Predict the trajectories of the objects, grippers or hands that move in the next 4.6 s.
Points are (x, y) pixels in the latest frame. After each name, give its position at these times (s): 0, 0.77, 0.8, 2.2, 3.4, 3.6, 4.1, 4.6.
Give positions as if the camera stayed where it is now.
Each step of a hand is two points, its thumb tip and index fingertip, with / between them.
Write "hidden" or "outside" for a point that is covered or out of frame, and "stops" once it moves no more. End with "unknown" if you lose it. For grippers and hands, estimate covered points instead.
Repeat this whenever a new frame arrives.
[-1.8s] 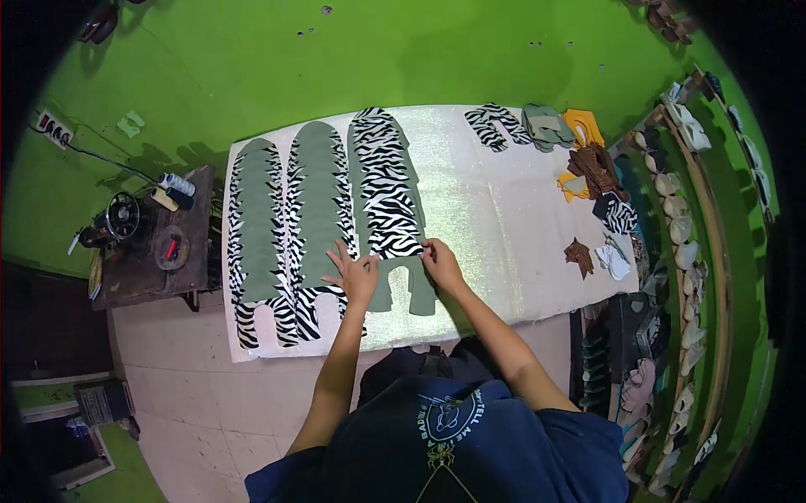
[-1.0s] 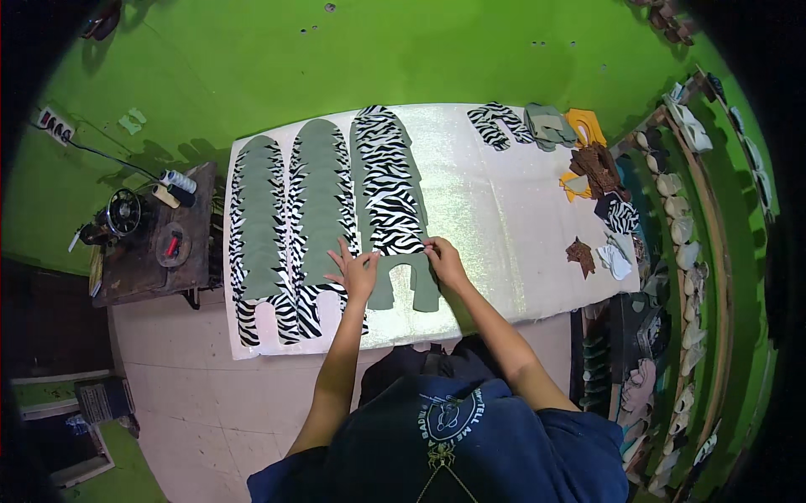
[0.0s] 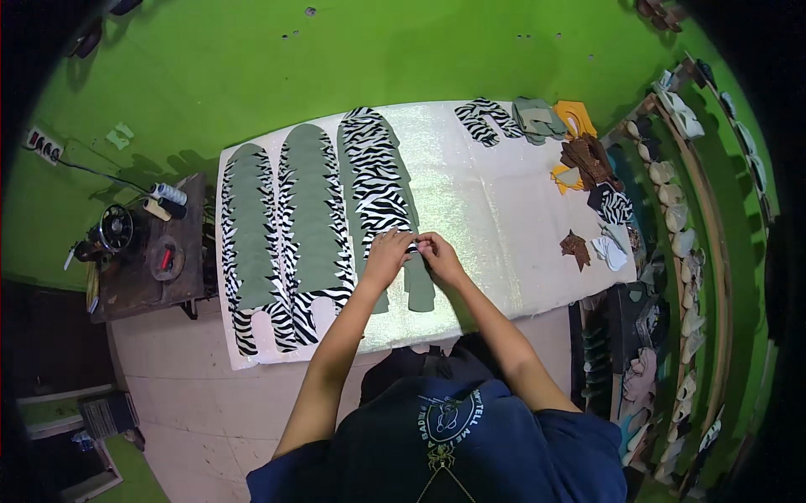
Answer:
left hand: (409, 256)/(413, 235) (409, 256)/(410, 244) (409, 256)/(410, 244) (407, 263)/(412, 250) (385, 309)/(363, 298) (384, 310)/(362, 300) (373, 307)/(358, 299) (370, 310)/(364, 306)
right hand: (421, 249)/(417, 241) (424, 248)/(420, 237) (424, 248)/(420, 237) (423, 253)/(421, 243) (429, 300)/(436, 280) stops

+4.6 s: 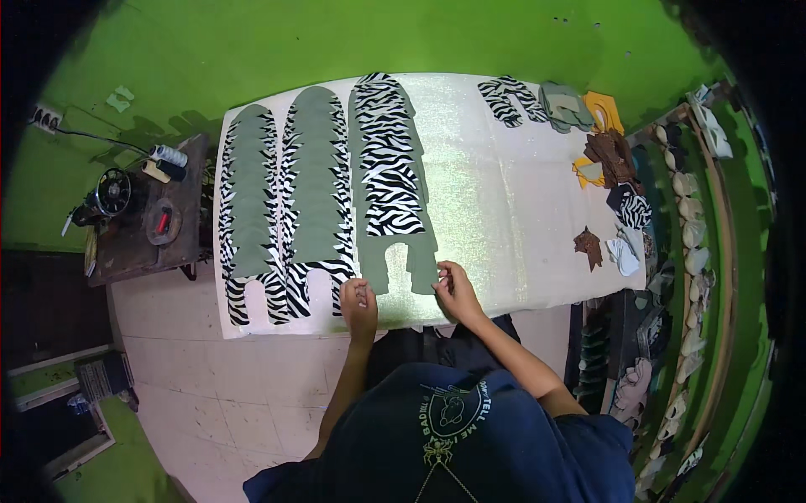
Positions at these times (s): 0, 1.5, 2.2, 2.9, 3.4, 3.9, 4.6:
green U-shaped fabric piece: (564, 97) (564, 97) (564, 97) (561, 100) (596, 157) (584, 185) (549, 210)
left hand: (368, 287)/(363, 282) (471, 232)/(475, 227) (554, 166)/(555, 158) (535, 123)/(532, 116) (583, 163)/(578, 153) (556, 195)/(555, 180) (519, 216)/(507, 197)
right hand: (435, 286)/(440, 265) (488, 245)/(490, 232) (573, 193)/(573, 188) (572, 183)/(570, 179) (576, 172)/(586, 156) (586, 190)/(586, 181) (558, 224)/(565, 204)

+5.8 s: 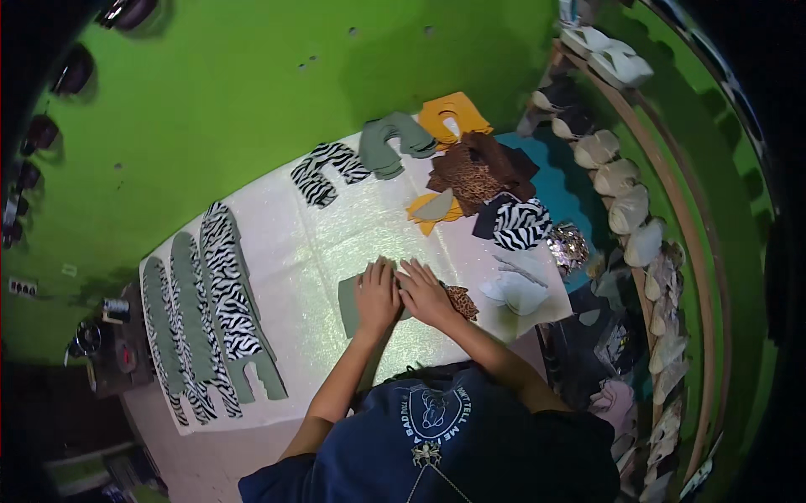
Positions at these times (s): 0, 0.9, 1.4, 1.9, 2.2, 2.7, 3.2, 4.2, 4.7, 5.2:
zebra-print toe cap piece: (521, 224) (521, 224) (522, 218) (520, 218) (523, 221) (555, 231) (510, 238) (360, 265) stops
left hand: (394, 282)/(389, 261) (491, 237)/(487, 234) (503, 229)/(501, 223) (496, 255)/(508, 240) (494, 256)/(504, 240) (496, 256)/(506, 240) (477, 239)/(480, 222) (333, 284)/(343, 272) (337, 272)/(336, 267) (346, 294)/(338, 280)
right hand: (403, 293)/(400, 271) (489, 245)/(505, 232) (508, 234)/(508, 231) (524, 221)/(522, 226) (536, 225)/(533, 229) (570, 225)/(567, 224) (518, 246)/(513, 239) (382, 262)/(374, 258) stops

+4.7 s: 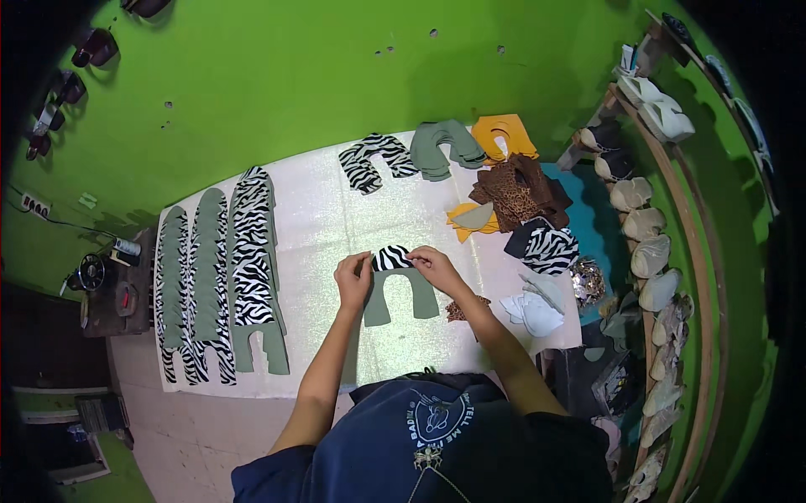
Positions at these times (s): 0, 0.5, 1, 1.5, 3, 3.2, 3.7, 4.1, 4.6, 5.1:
left hand: (367, 260)/(367, 254) (371, 282)/(367, 267) (380, 292)/(380, 279) (379, 292)/(379, 279) (387, 293)/(390, 268) (387, 293)/(391, 268) (391, 292)/(390, 270) (395, 292)/(388, 268) (390, 288)/(389, 265) (400, 285)/(389, 256)
right hand: (415, 262)/(407, 257) (413, 262)/(408, 257) (415, 261)/(409, 257) (415, 262)/(409, 257) (411, 266)/(408, 258) (409, 267)/(408, 257) (393, 280)/(398, 259) (375, 288)/(379, 255) (394, 286)/(406, 255) (393, 290)/(405, 258)

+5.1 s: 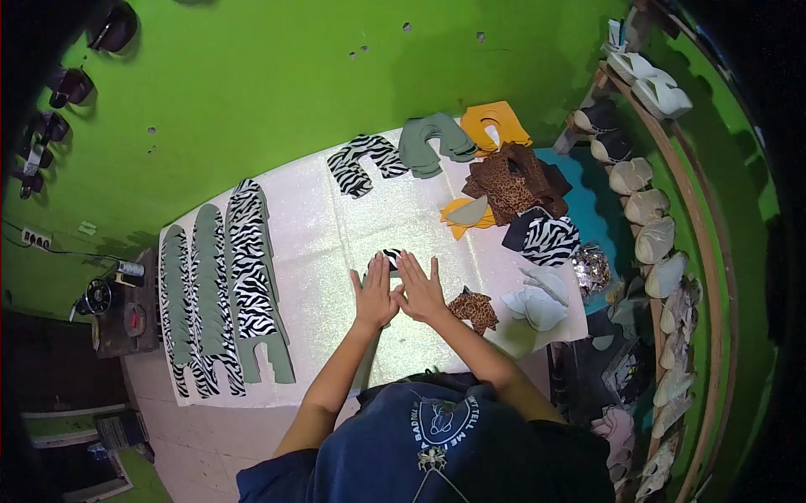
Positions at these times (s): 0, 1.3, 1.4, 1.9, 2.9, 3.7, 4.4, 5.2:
green U-shaped fabric piece: (394, 274) (394, 274) (394, 274) (388, 277) (352, 306) (255, 375) (267, 352) (272, 341)
zebra-print toe cap piece: (390, 259) (390, 259) (390, 259) (387, 261) (351, 289) (256, 356) (267, 336) (271, 327)
left hand: (398, 286)/(385, 258) (384, 294)/(374, 268) (383, 297)/(373, 271) (376, 278)/(365, 266) (338, 300)/(334, 301) (250, 363)/(251, 358) (258, 339)/(260, 337) (265, 341)/(258, 330)
right hand: (392, 292)/(402, 259) (392, 301)/(407, 267) (392, 300)/(407, 266) (402, 291)/(408, 266) (377, 294)/(385, 291) (281, 358)/(287, 354) (286, 340)/(290, 334) (291, 336)/(294, 321)

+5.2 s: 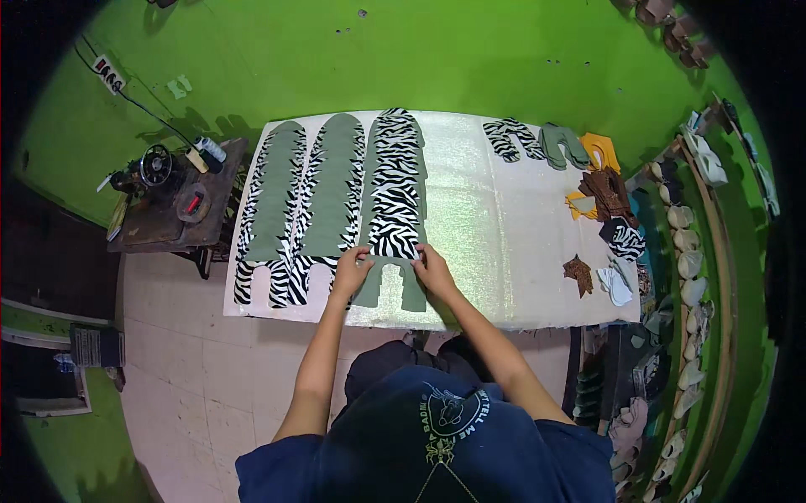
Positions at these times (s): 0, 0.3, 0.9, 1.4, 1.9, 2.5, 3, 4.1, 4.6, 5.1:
left hand: (373, 262)/(367, 249) (373, 271)/(365, 254) (370, 271)/(365, 259) (369, 275)/(365, 263) (374, 281)/(366, 263) (390, 266)/(385, 240) (400, 266)/(394, 240) (535, 198)/(538, 187) (537, 162)/(542, 151) (529, 167)/(536, 131)
right hand: (412, 262)/(418, 248) (413, 262)/(418, 248) (413, 256)/(416, 245) (411, 268)/(413, 249) (414, 297)/(417, 272) (391, 271)/(404, 246) (402, 267)/(411, 242) (556, 221)/(554, 217) (574, 184)/(568, 178) (561, 154)/(554, 138)

